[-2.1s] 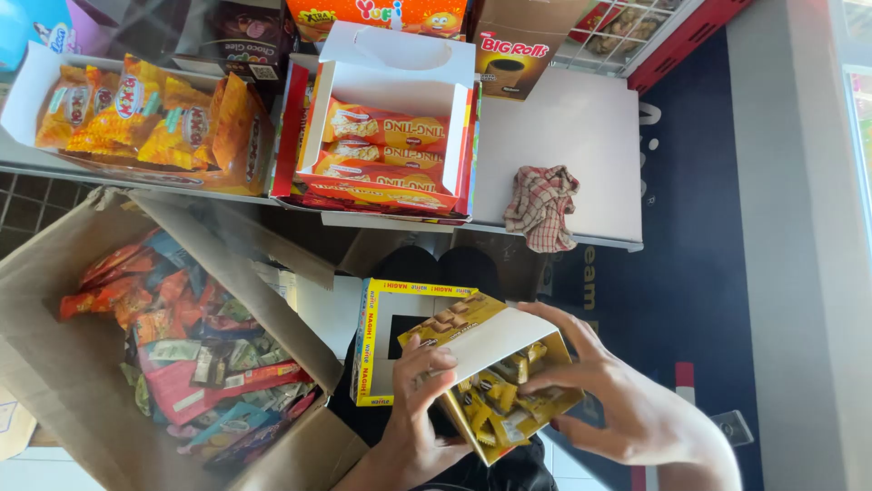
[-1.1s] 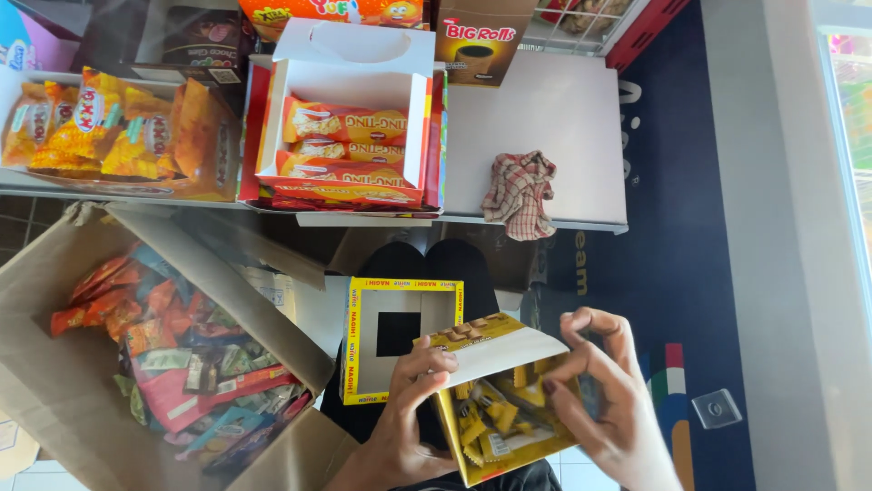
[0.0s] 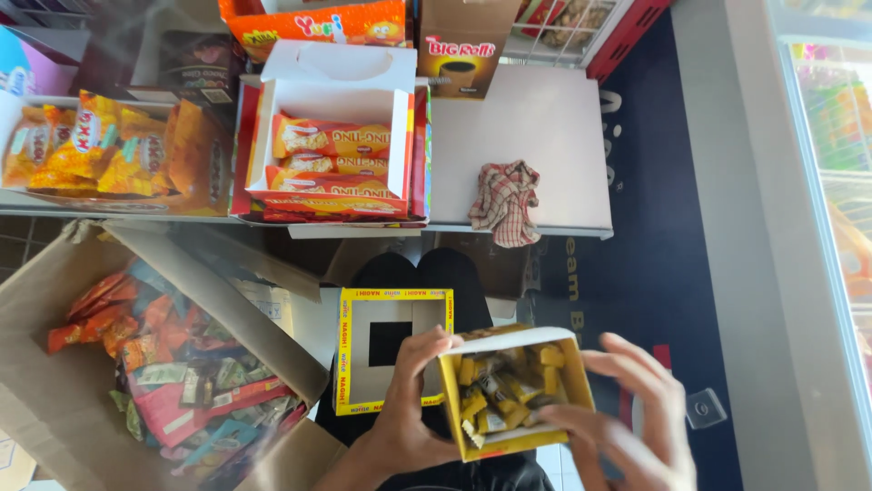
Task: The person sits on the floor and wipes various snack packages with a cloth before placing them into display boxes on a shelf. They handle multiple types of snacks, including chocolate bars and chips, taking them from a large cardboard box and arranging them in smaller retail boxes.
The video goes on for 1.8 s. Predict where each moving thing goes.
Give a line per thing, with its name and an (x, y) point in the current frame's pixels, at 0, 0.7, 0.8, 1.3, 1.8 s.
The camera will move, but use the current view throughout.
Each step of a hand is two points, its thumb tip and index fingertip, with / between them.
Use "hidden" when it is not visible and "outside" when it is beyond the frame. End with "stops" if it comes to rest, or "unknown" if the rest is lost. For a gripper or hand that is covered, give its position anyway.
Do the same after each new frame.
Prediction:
yellow Chocolatos box: (515, 391) (690, 152) (671, 73) (545, 55) (533, 46)
left hand: (490, 448)/(446, 341) (495, 346)/(428, 232) (450, 360)/(403, 277) (411, 366)/(384, 313) (337, 345)/(309, 306)
right hand: (566, 426)/(549, 410) (674, 230)/(807, 110) (654, 140)/(759, 23) (558, 85)/outside (539, 133)/(576, 94)

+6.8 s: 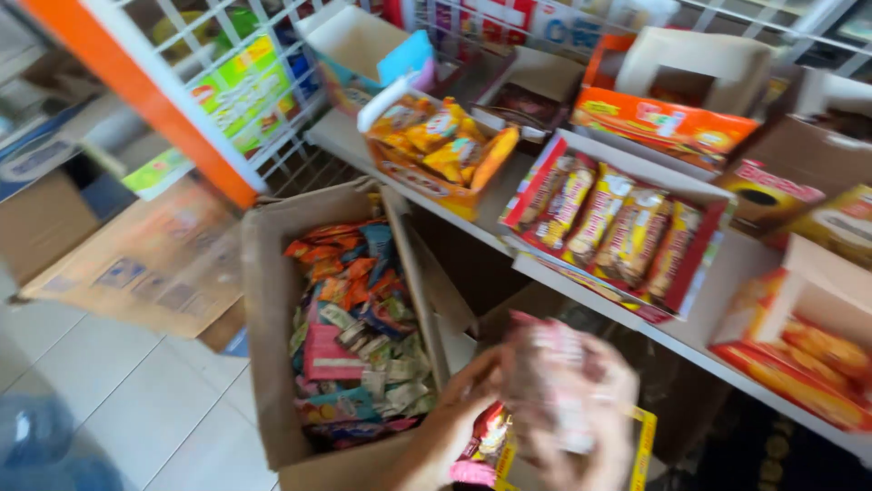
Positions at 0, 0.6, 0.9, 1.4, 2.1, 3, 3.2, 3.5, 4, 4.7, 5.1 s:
red checkered cloth: (548, 379) (569, 425) outside (570, 420) (540, 457) (545, 472) (593, 455) outside (563, 468) (529, 466) (571, 448)
bunch of Beng-Beng bars: (488, 430) (537, 406) (497, 388) (519, 412) (554, 415) (534, 416) (520, 457) (490, 404) (511, 424) (512, 393) (536, 422)
left hand: (490, 379)/(502, 354) (476, 398)/(533, 380) (473, 371)/(497, 345) (505, 403)/(518, 375) (513, 426)/(530, 390) (509, 404)/(516, 369) (511, 425)/(540, 401) (472, 373)/(490, 354) (497, 384)/(526, 379) (499, 390)/(508, 362) (515, 406)/(530, 381)
right hand: (462, 475)/(496, 420) (563, 435)/(578, 400) (508, 457)/(525, 440) (540, 437)/(567, 402) (537, 463)/(553, 439) (527, 480)/(534, 455) (546, 461)/(586, 423) (528, 467)/(551, 436) (552, 473)/(563, 425) (502, 475)/(514, 446) (526, 464)/(548, 417)

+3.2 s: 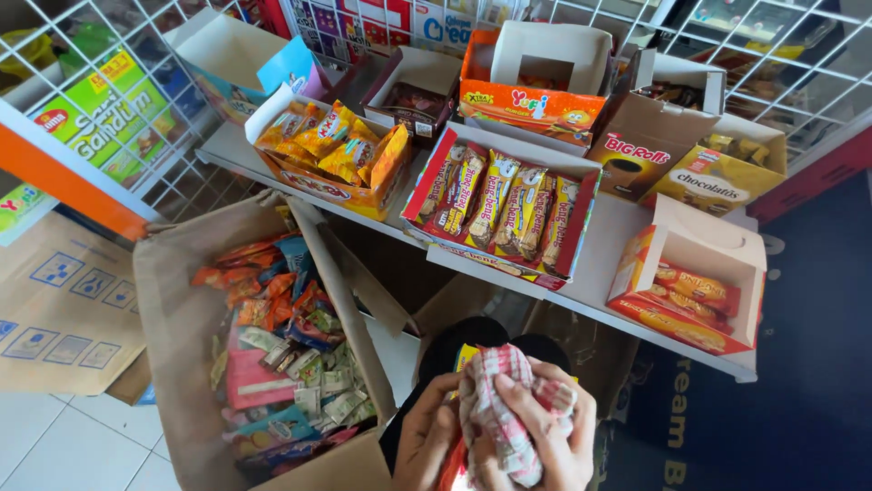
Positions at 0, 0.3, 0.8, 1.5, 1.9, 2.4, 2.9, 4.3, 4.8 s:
red checkered cloth: (512, 409) (433, 472) (497, 430) (467, 436) (497, 409) (516, 481) (533, 408) outside outside
bunch of Beng-Beng bars: (456, 430) (428, 389) (446, 402) (441, 372) (465, 394) (458, 395) (480, 416) (552, 212) (548, 223)
left hand: (444, 402)/(469, 374) (406, 363)/(423, 342) (428, 367)/(456, 357) (427, 371)/(435, 344) (443, 383)/(457, 357) (453, 385)/(448, 349) (466, 390)/(482, 366) (559, 192)/(540, 176) (555, 202)/(540, 180)
right hand: (474, 426)/(501, 382) (463, 437)/(478, 402) (488, 438)/(493, 392) (446, 452)/(450, 422) (462, 435)/(471, 386) outside/(495, 474) (508, 424)/(525, 381) (585, 480)/(580, 473) outside/(603, 482)

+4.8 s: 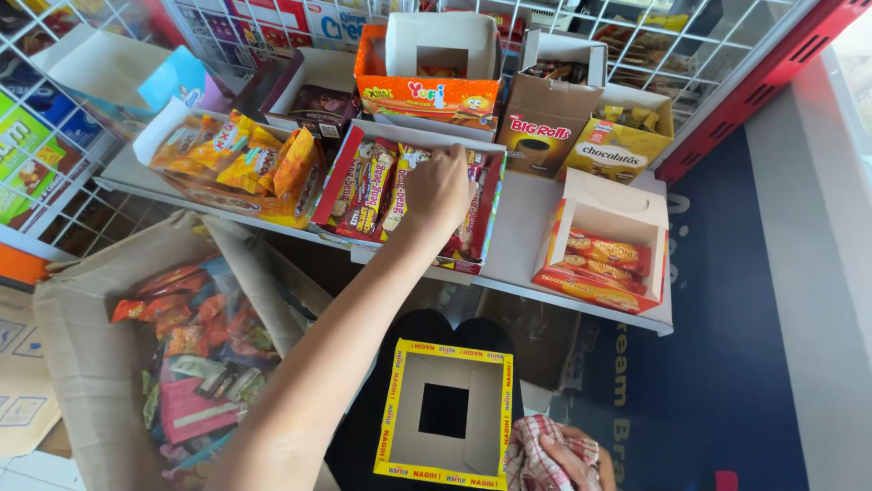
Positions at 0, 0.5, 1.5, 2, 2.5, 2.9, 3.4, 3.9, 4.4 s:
red checkered cloth: (549, 454) (553, 464) (557, 461) (541, 458) (587, 482) (504, 432) (457, 418) (530, 401) (530, 407)
red Beng-Beng display box: (409, 195) (409, 195) (415, 172) (424, 191) stops
left hand: (469, 181)/(451, 161) (466, 267)/(460, 206) (404, 213)/(442, 186) (423, 369)/(429, 328) (380, 417)/(385, 392) (386, 450)/(393, 421) (248, 380)/(236, 356) (223, 348)/(209, 336) (269, 233)/(237, 205)
right hand: (544, 469)/(545, 439) (536, 477)/(547, 439) (545, 472)/(561, 441) (525, 472)/(537, 436) (577, 490)/(585, 446) (498, 440)/(499, 402) (450, 431)/(448, 387) (517, 411)/(523, 369) (517, 418)/(527, 375)

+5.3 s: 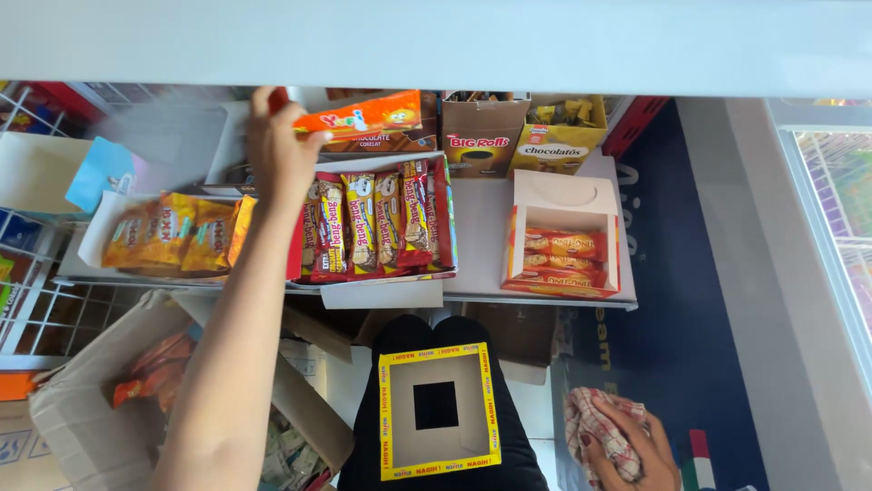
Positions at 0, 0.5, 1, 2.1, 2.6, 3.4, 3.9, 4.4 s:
red checkered cloth: (604, 432) (566, 404) (563, 363) (631, 310) (641, 404) (463, 403) (515, 401) (516, 410)
orange Yupi box: (352, 116) (366, 262) (430, 379) (257, 276) (366, 223) stops
purple and white box lid: (379, 197) (392, 261) (468, 382) (549, 202) stops
left hand: (326, 139)/(303, 119) (333, 308)/(308, 302) (399, 413)/(393, 400) (253, 346)/(225, 342) (339, 267)/(322, 236) (189, 416)/(159, 402) (196, 414)/(181, 406) (204, 401)/(189, 406)
right hand: (590, 443)/(599, 403) (557, 419)/(559, 375) (536, 381)/(547, 344) (615, 298)/(640, 287) (631, 393)/(636, 374) (456, 427)/(447, 382) (508, 413)/(501, 374) (507, 425)/(503, 384)

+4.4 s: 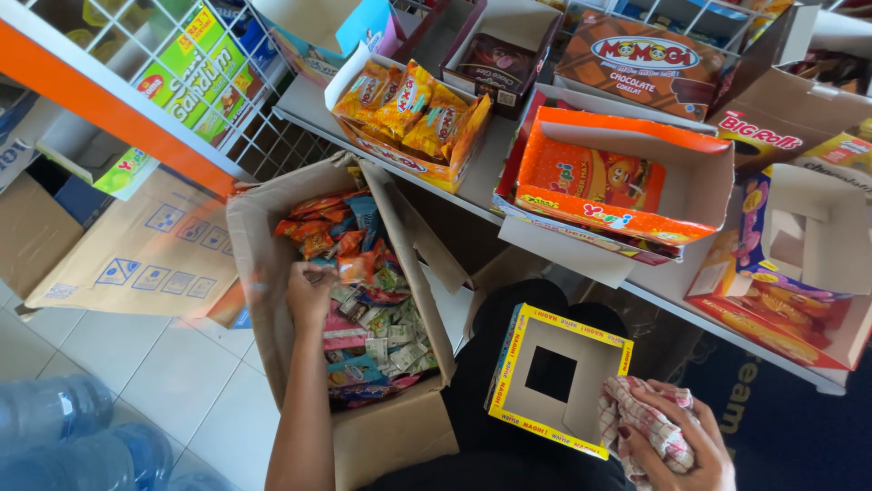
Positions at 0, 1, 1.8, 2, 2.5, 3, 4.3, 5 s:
red checkered cloth: (644, 426) (536, 392) (629, 415) (648, 404) (596, 393) (644, 347) (690, 248) (620, 423)
orange Yupi box: (624, 177) (624, 177) (624, 177) (624, 177) (624, 177) (624, 177) (613, 168) (601, 221)
small orange snack packet: (352, 269) (491, 330) (580, 389) (589, 363) (556, 347) (530, 330) (516, 201) (582, 134)
left hand: (333, 273)/(320, 271) (475, 349)/(467, 340) (555, 374)/(548, 355) (551, 371)/(559, 347) (552, 383)/(547, 336) (531, 356)/(516, 307) (499, 206)/(484, 157) (580, 138)/(613, 82)
right hand: (627, 434)/(641, 394) (534, 409)/(540, 363) (596, 420)/(620, 375) (584, 409)/(631, 385) (573, 412)/(603, 374) (611, 351)/(690, 282) (692, 231)/(704, 211) (629, 440)/(612, 351)

